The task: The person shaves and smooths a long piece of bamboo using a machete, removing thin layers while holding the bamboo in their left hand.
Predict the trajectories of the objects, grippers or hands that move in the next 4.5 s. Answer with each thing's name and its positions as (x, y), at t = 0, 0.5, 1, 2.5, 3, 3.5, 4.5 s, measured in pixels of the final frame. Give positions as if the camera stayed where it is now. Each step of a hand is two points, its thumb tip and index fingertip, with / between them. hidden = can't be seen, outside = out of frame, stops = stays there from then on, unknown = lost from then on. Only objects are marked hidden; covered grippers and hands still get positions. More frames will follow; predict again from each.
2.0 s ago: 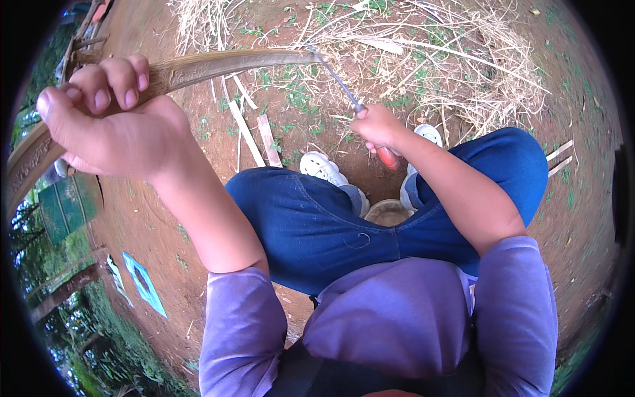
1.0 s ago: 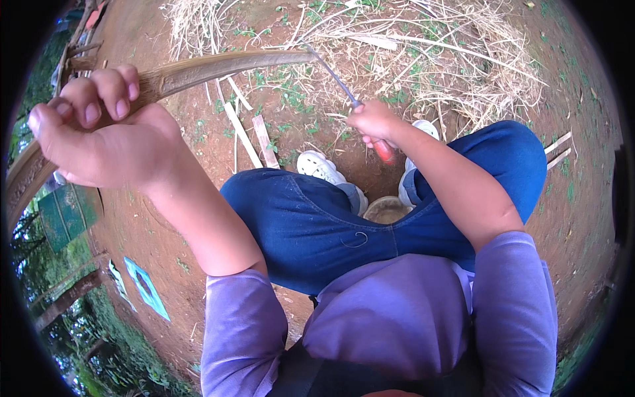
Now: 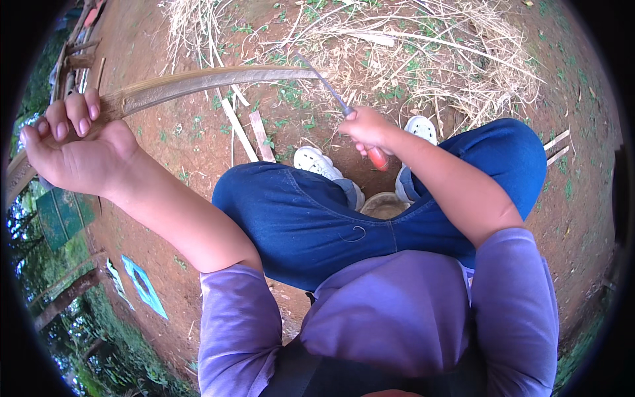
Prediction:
long bamboo strip: (139, 94) (139, 93) (138, 101) (140, 89) (140, 95) (140, 100) (146, 106)
machete with orange handle: (343, 106) (329, 98) (350, 108) (363, 110) (352, 105) (371, 108) (345, 99)
left hand: (32, 133)/(49, 132) (28, 135)/(48, 135) (26, 134)/(47, 140) (28, 147)/(49, 141) unknown
right hand: (339, 130)/(347, 131) (341, 130)/(348, 132) (349, 129)/(356, 131) (358, 129)/(365, 132) (350, 126)/(356, 128) (368, 121)/(371, 127) (336, 112)/(345, 121)

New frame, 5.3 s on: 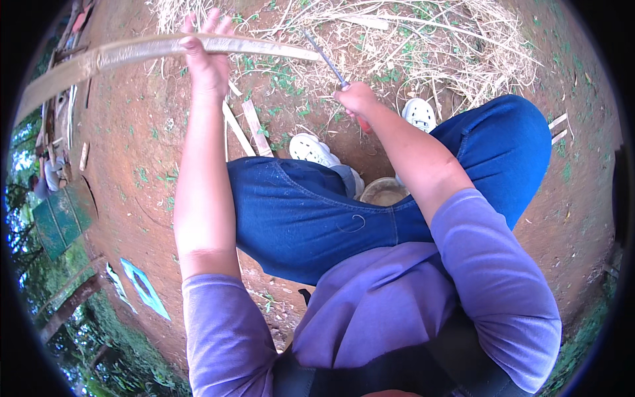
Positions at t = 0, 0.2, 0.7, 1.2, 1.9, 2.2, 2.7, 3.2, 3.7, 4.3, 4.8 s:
long bamboo strip: (129, 52) (138, 47) (138, 38) (142, 35) (140, 32) (138, 52) (142, 36) (142, 37) (146, 29) (153, 22) (155, 19)
machete with orange handle: (340, 79) (337, 80) (332, 83) (342, 85) (336, 84) (325, 78) (340, 84) (324, 75) (347, 87) (357, 91) (359, 97)
left hand: (185, 42)/(195, 16) (216, 13)/(225, 24) (227, 11)/(222, 30) (229, 12)/(225, 31) (220, 11)/(220, 27) (202, 25)/(208, 34) (217, 15)/(219, 25) (212, 13)/(215, 25) (221, 11)/(224, 25) (231, 8)/(232, 20) (232, 5)/(235, 18)
right hand: (337, 94)/(342, 99) (332, 94)/(338, 99) (333, 96)/(336, 97) (342, 102)/(344, 106) (338, 102)/(341, 106) (326, 97)/(330, 101) (339, 102)/(339, 104) (328, 91)/(330, 96) (346, 104)/(349, 107) (358, 107)/(358, 111) (359, 113)/(359, 115)

